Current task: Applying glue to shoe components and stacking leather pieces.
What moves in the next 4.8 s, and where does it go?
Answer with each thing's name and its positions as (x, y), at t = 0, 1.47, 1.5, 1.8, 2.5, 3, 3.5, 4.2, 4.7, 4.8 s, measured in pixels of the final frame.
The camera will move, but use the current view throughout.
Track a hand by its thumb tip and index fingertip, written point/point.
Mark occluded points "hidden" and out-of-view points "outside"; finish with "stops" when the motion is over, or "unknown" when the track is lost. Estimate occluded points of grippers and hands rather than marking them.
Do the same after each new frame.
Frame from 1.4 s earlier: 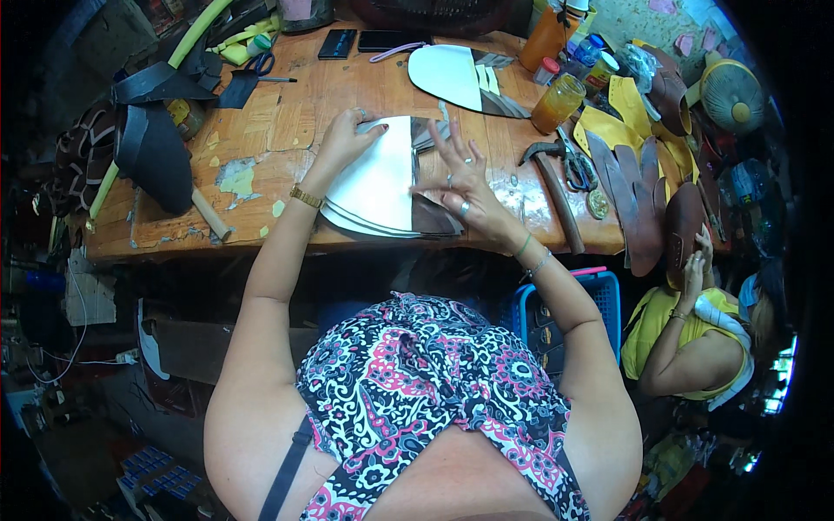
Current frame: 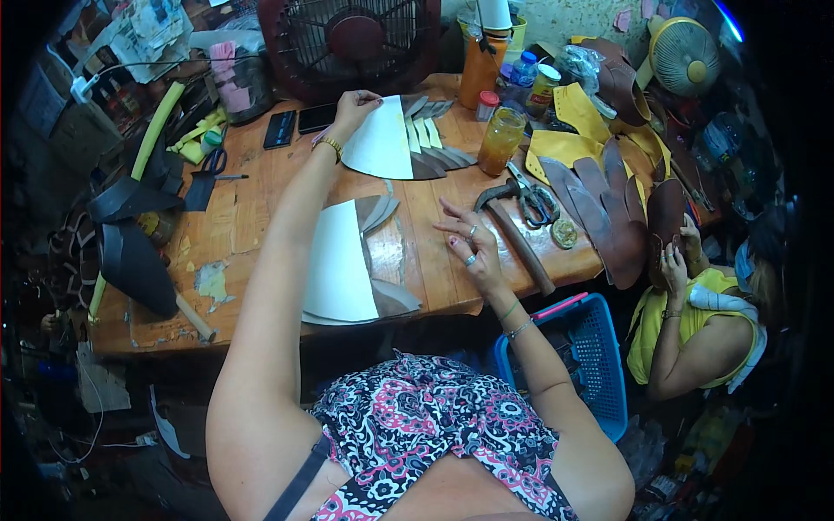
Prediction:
left hand: (381, 101)/(381, 98) (340, 215)/(333, 200) (340, 215)/(334, 199) (338, 216)/(335, 202) (338, 215)/(336, 199) (339, 214)/(336, 199) (338, 214)/(335, 199) (335, 214)/(332, 196) (324, 206)/(321, 200) (328, 201)/(326, 194)
right hand: (450, 242)/(438, 226) (537, 103)/(525, 95) (541, 98)/(530, 87) (520, 148)/(512, 135) (391, 243)/(357, 226) (387, 262)/(365, 244) (391, 274)/(356, 261) (401, 279)/(380, 267) (461, 233)/(450, 218) (456, 234)/(445, 220)

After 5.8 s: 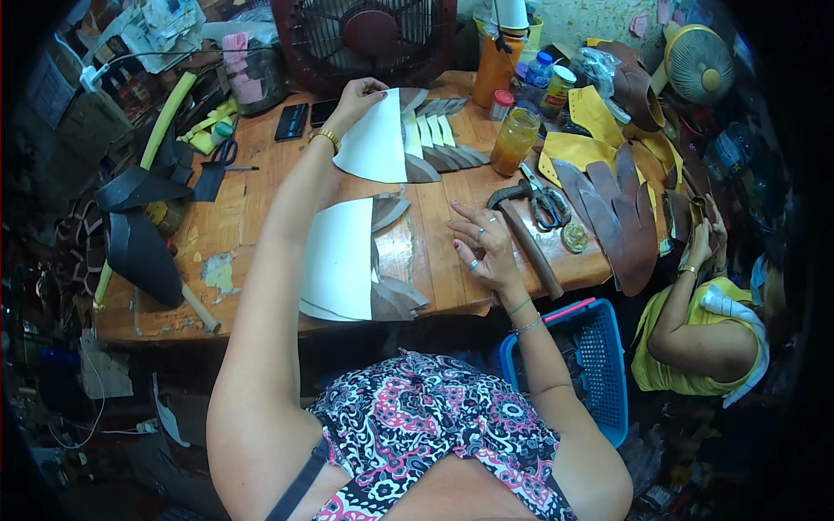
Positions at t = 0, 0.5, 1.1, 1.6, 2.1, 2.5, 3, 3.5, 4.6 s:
left hand: (385, 95)/(387, 92) (390, 97)/(388, 92) (373, 183)/(372, 173) (351, 212)/(346, 194) (344, 216)/(335, 201) stops
right hand: (458, 245)/(455, 226) (454, 250)/(453, 230) (546, 137)/(533, 121) (554, 109)/(541, 91) (438, 224)/(397, 207) (395, 249)/(368, 225) (392, 235)/(357, 221) (399, 277)/(372, 262) (402, 292)/(374, 281)

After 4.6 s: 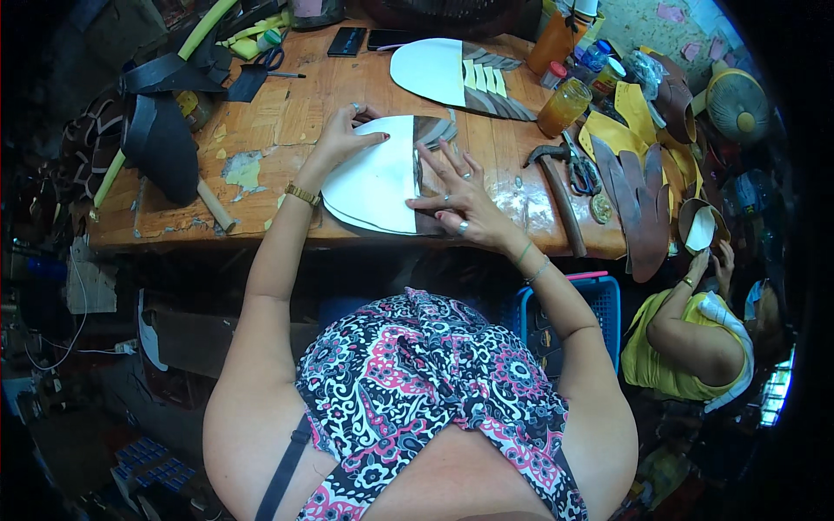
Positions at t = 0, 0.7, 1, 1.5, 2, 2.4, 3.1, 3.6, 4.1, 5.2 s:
white-lined leather shoe upper: (383, 176) (419, 74) (424, 78) (428, 72) stops
left hand: (387, 137)/(380, 122) (426, 33)/(426, 29) (426, 45)/(425, 40) (426, 61)/(423, 54) (396, 142)/(389, 124) (396, 141)/(397, 122) (399, 137)/(400, 118) (396, 130)/(398, 119) stops
right hand: (442, 218)/(413, 204) (496, 181)/(490, 154) (487, 186)/(484, 161) (593, 126)/(589, 102) (590, 100)/(582, 93) (596, 122)/(588, 105) (430, 180)/(408, 154) (430, 172)/(409, 155) (430, 187)/(408, 158) (421, 213)/(412, 183)

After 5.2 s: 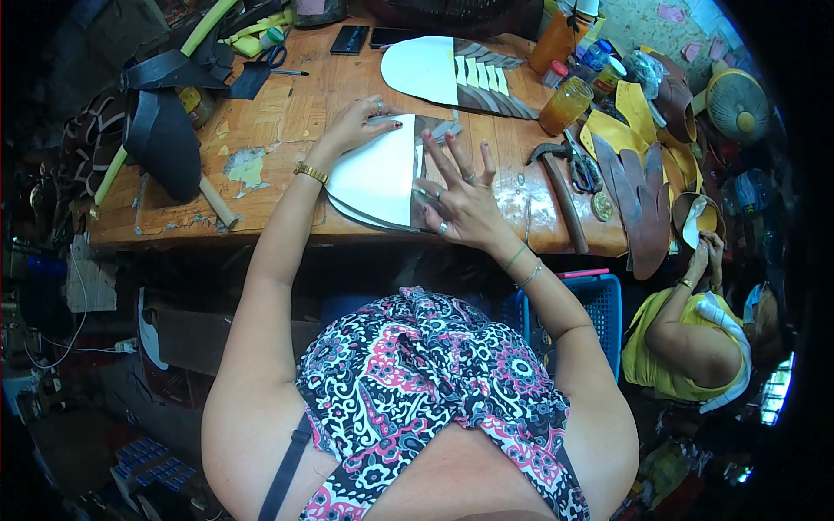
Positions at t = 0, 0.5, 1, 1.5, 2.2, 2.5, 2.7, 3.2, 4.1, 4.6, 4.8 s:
white-lined leather shoe upper: (383, 172) (382, 167) (405, 73) (415, 78) (419, 69) stops
left hand: (398, 127)/(399, 113) (397, 116)/(392, 110) (415, 27)/(416, 25) (429, 43)/(426, 39) (415, 97)/(413, 95) (397, 132)/(391, 119) stops
right hand: (427, 208)/(418, 178) (483, 179)/(458, 169) (508, 172)/(496, 157) (495, 178)/(488, 164) (591, 109)/(582, 95) (593, 94)/(583, 89) (609, 99)/(598, 81) (455, 170)/(426, 150) (438, 166)/(413, 142) (441, 213)/(410, 194) (440, 189)/(416, 161)

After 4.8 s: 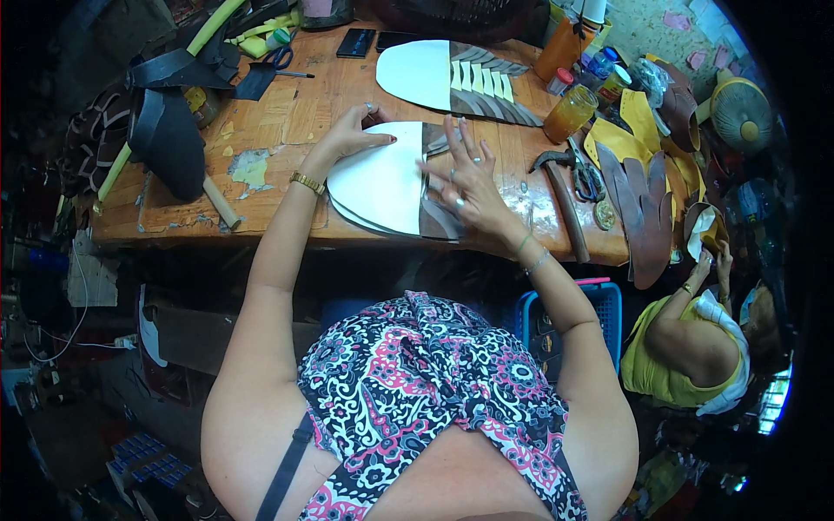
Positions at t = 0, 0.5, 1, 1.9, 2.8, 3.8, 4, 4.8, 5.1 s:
white-lined leather shoe upper: (388, 180) (388, 182) (386, 181) (387, 148) (405, 78) stops
white-lined leather shoe upper: hidden hidden hidden (389, 197) (389, 197) (393, 180) stops
left hand: (396, 142)/(390, 127) (395, 143)/(387, 128) (394, 142)/(387, 128) (391, 98)/(389, 93) (408, 46)/(406, 40) (399, 145)/(393, 127) stops
right hand: (440, 195)/(417, 166) (440, 228)/(412, 200) (433, 233)/(415, 207) (514, 185)/(504, 163) (552, 153)/(553, 130) (605, 118)/(595, 100) (543, 135)/(527, 110) (439, 172)/(413, 144) (443, 192)/(418, 173)

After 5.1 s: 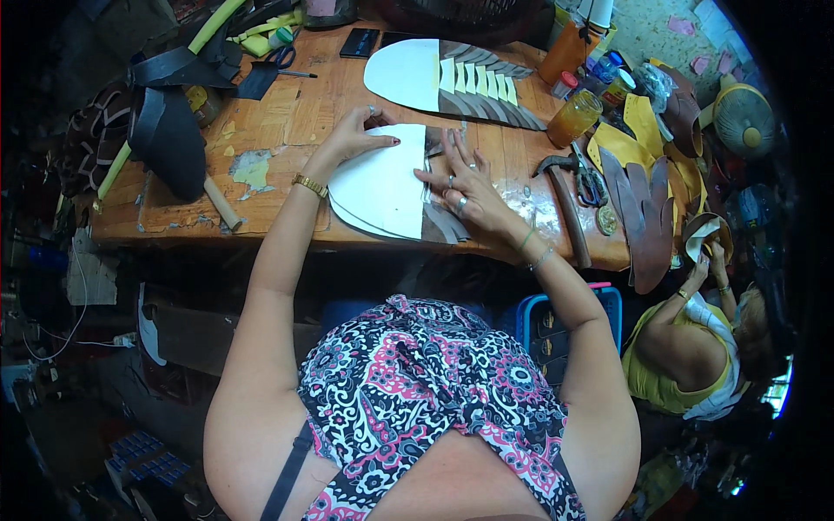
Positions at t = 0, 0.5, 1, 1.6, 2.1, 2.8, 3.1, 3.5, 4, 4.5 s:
white-lined leather shoe upper: (391, 182) (389, 181) (390, 175) (396, 79) (397, 79) (402, 74) stops
left hand: (398, 145)/(393, 128) (399, 144)/(394, 127) (392, 124)/(391, 114) (399, 42)/(399, 38) (400, 43)/(397, 38) (401, 150)/(393, 130) (400, 147)/(396, 127) (403, 145)/(403, 123) (402, 140)/(400, 121) (404, 136)/(404, 124)
right hand: (444, 195)/(419, 175) (436, 211)/(415, 178) (503, 188)/(487, 166) (494, 200)/(494, 179) (509, 192)/(511, 169) (601, 107)/(594, 99) (607, 122)/(601, 102) (468, 176)/(441, 151) (439, 177)/(417, 151) (434, 171)/(413, 154)

